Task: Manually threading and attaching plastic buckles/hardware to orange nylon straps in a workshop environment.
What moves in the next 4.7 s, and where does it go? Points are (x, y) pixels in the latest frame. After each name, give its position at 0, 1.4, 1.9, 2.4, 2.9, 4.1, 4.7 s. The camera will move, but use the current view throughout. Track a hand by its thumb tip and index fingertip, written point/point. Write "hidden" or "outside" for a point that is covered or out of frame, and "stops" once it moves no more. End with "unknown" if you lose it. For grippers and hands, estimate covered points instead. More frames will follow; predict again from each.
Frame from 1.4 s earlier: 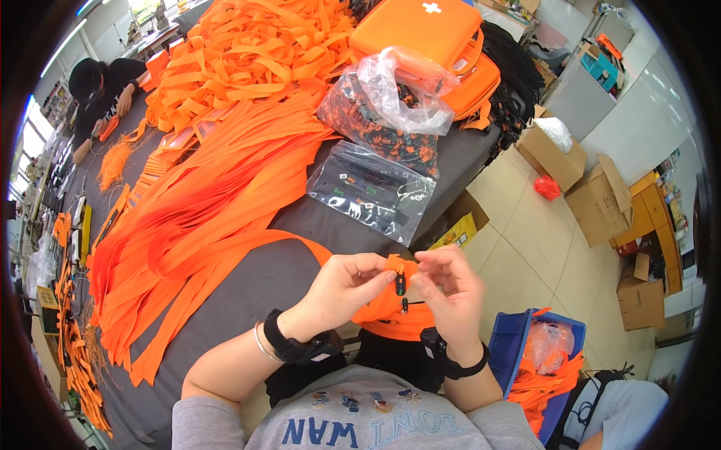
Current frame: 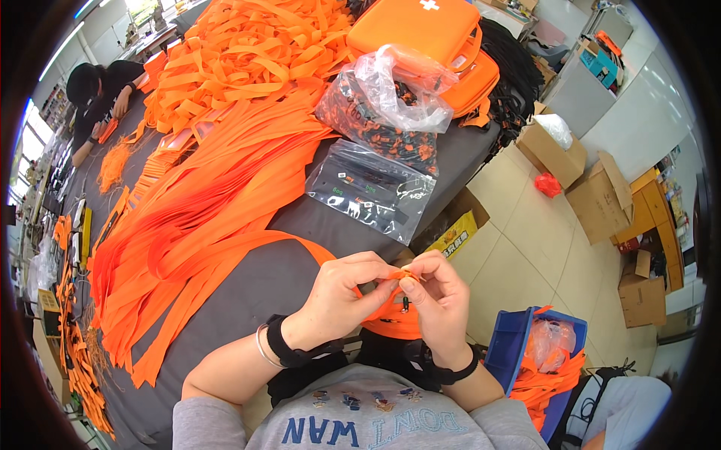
long orange zipper tape: (295, 238) (297, 242) (298, 243) (298, 243) (297, 243) (294, 240) (318, 248)
zipper slider with black pull: (407, 276) (409, 278) (407, 288) (409, 291) (408, 293) (408, 288) hidden
left hand: (391, 284)/(399, 274) (394, 290)/(403, 275) (393, 291)/(401, 280) (389, 292)/(400, 282) (389, 290)/(398, 280) (392, 290)/(401, 280) (378, 290)/(379, 281)
right hand: (400, 284)/(406, 274) (400, 288)/(409, 275) (396, 296)/(407, 281) (395, 299)/(408, 285) (396, 297)/(406, 284) (399, 295)/(408, 281) (388, 293)/(392, 280)

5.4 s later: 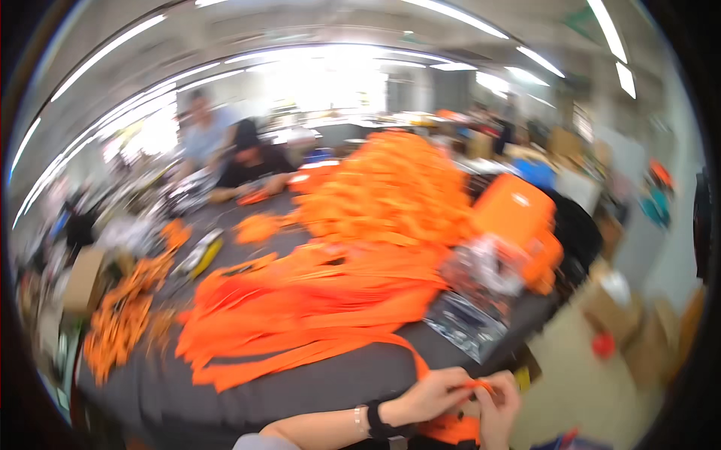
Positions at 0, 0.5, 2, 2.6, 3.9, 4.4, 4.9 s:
long orange zipper tape: (413, 352) (382, 354) (413, 360) (414, 359) (416, 358) (414, 344) (413, 345)
left hand: (465, 393)/(469, 388) (441, 387)/(442, 384) (420, 346)/(424, 349) (420, 346)/(426, 348) (422, 346)/(425, 351) stops
right hand: (473, 388)/(477, 387) (448, 386)/(448, 381) (421, 343)/(422, 343) stops

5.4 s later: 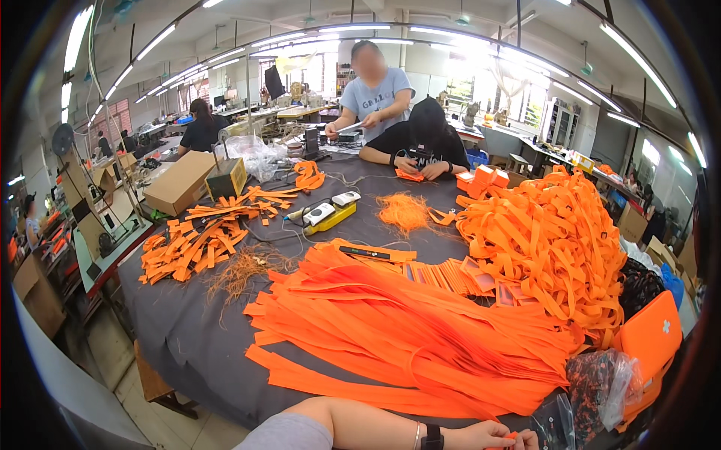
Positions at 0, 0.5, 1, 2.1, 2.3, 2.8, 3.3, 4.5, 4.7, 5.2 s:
long orange zipper tape: (511, 436) (509, 437) (504, 442) (504, 440) (504, 442) outside outside outside stops

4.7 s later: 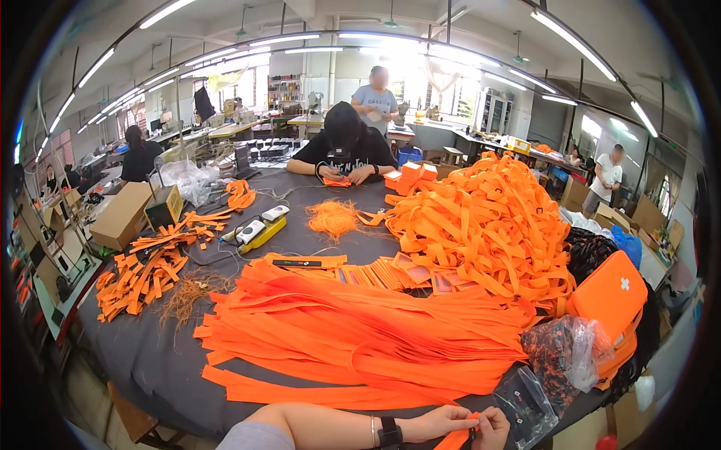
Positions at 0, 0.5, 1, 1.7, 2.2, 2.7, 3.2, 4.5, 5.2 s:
long orange zipper tape: (455, 439) (455, 441) (458, 443) outside outside outside outside outside outside
zipper slider with black pull: (473, 432) (474, 431) (480, 430) (475, 431) (471, 432) (469, 434) hidden outside hidden
left hand: (475, 418)/(473, 428) (478, 417)/(475, 427) (483, 416)/(475, 426) (481, 426)/(470, 431) (463, 427)/(470, 427) (467, 422)/(468, 428) outside (308, 396)/(314, 390) outside
right hand: (481, 414)/(478, 421) (482, 414)/(479, 420) (485, 414)/(484, 419) (484, 416)/(483, 421) (493, 407)/(486, 410) (482, 409)/(477, 415) (618, 437)/(612, 437) outside outside

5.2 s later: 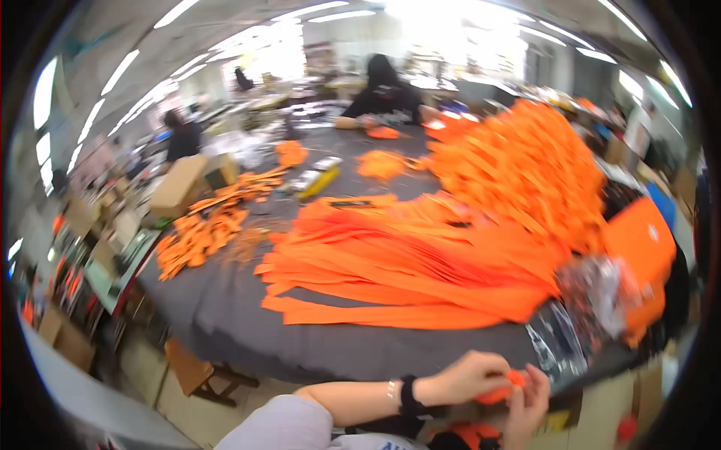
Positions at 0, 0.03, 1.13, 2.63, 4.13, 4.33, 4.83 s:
long orange zipper tape: (499, 393) (497, 395) (533, 376) (511, 380) (514, 384) (514, 384) (520, 385)
left hand: (497, 379)/(496, 376) (502, 382)/(501, 379) (526, 375)/(526, 371) (519, 367)/(520, 365) (521, 378)/(528, 369) (522, 378)/(532, 369) (524, 381)/(527, 376)
right hand: (504, 387)/(510, 376) (512, 383)/(515, 377) (541, 367)/(535, 360) (601, 298)/(600, 299) (528, 381)/(536, 372) (527, 383)/(532, 375) (541, 384)/(548, 376)

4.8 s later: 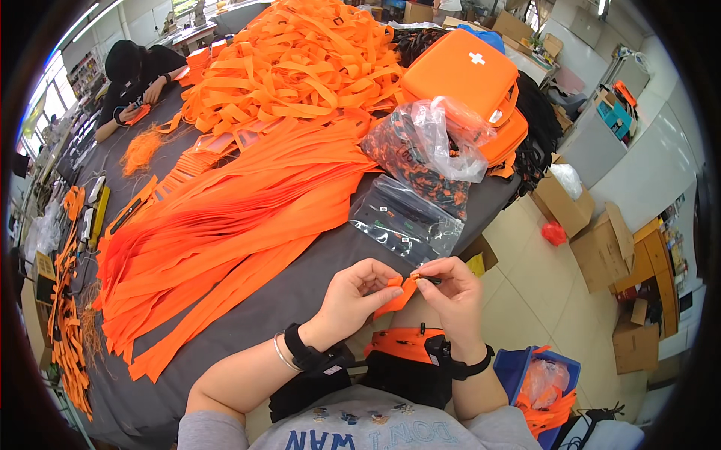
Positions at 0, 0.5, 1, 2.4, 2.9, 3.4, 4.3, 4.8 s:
long orange zipper tape: (395, 298) (396, 318) outside (384, 354) stops
zipper slider with black pull: (421, 277) (455, 288) (483, 327) (405, 317) (393, 310) (402, 321) (393, 348) (392, 347)
left hand: (397, 290)/(397, 282) (387, 296)/(375, 272) (138, 331)/(124, 285) (391, 336)/(395, 321) (380, 326)/(385, 311) (384, 333)/(394, 320) (384, 348)/(392, 339) (385, 348)/(391, 339)
right hand: (421, 283)/(424, 272) (449, 292)/(453, 281) (474, 330)/(480, 321) (408, 323)/(414, 307) (394, 333)/(396, 329) (398, 331)/(396, 331) (391, 355)/(396, 342) (387, 353)/(393, 341)

